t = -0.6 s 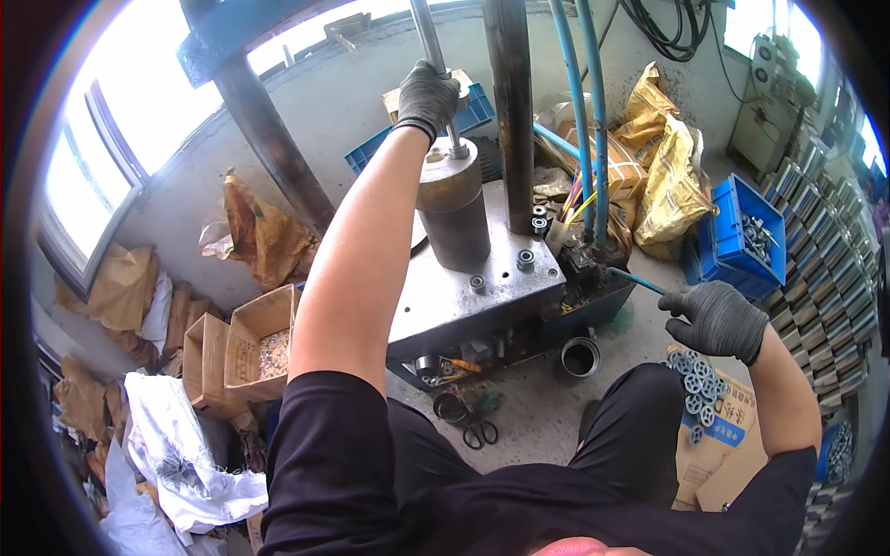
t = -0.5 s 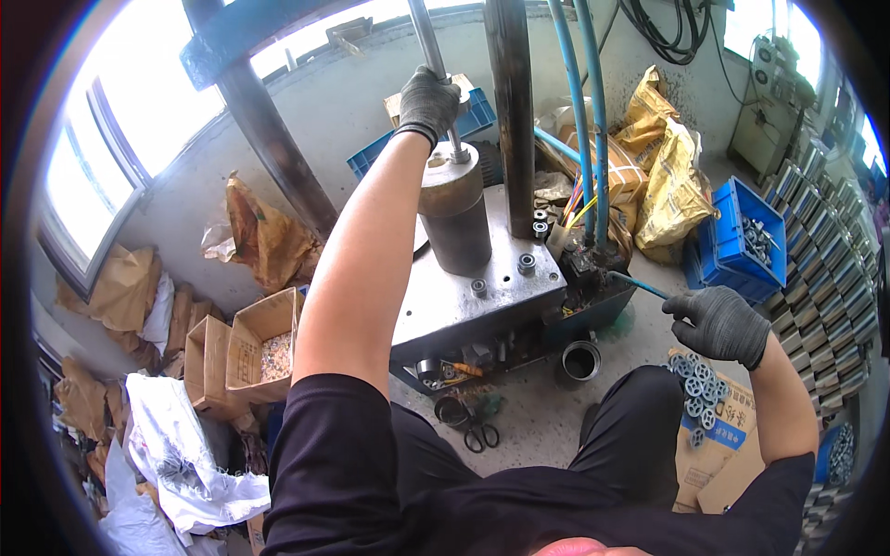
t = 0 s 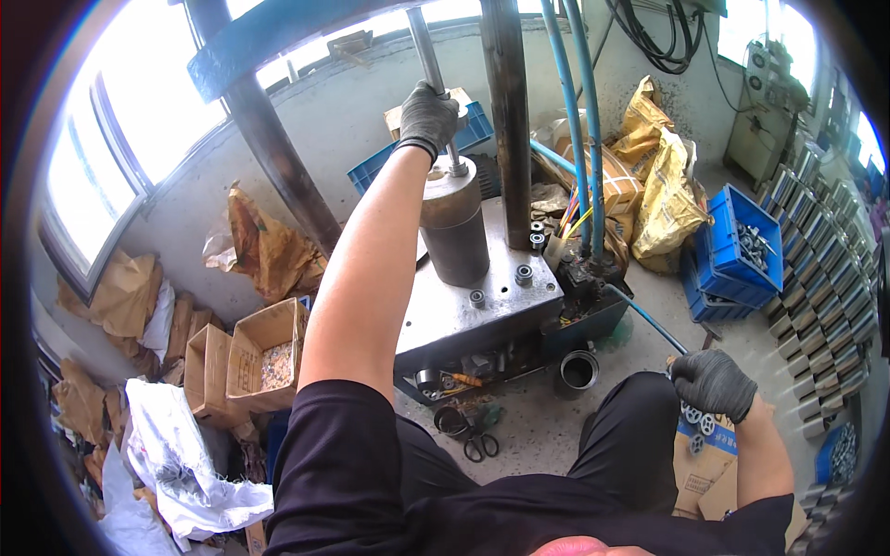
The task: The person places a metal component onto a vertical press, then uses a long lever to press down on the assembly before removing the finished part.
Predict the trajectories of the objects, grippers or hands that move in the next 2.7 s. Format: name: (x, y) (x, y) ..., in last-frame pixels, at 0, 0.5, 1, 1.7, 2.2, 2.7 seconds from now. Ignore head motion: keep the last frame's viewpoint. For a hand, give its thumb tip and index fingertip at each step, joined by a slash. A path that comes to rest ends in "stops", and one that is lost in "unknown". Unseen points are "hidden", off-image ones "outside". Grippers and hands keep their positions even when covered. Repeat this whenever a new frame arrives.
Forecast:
long blue lever handle: (649, 321) (652, 319) (647, 307) (647, 295) (650, 314) (648, 311)
right hand: (679, 385)/(678, 377) (680, 383)/(678, 373) (683, 359)/(678, 350) (691, 305)/(679, 280) (681, 368)/(676, 360) (682, 369)/(677, 364)

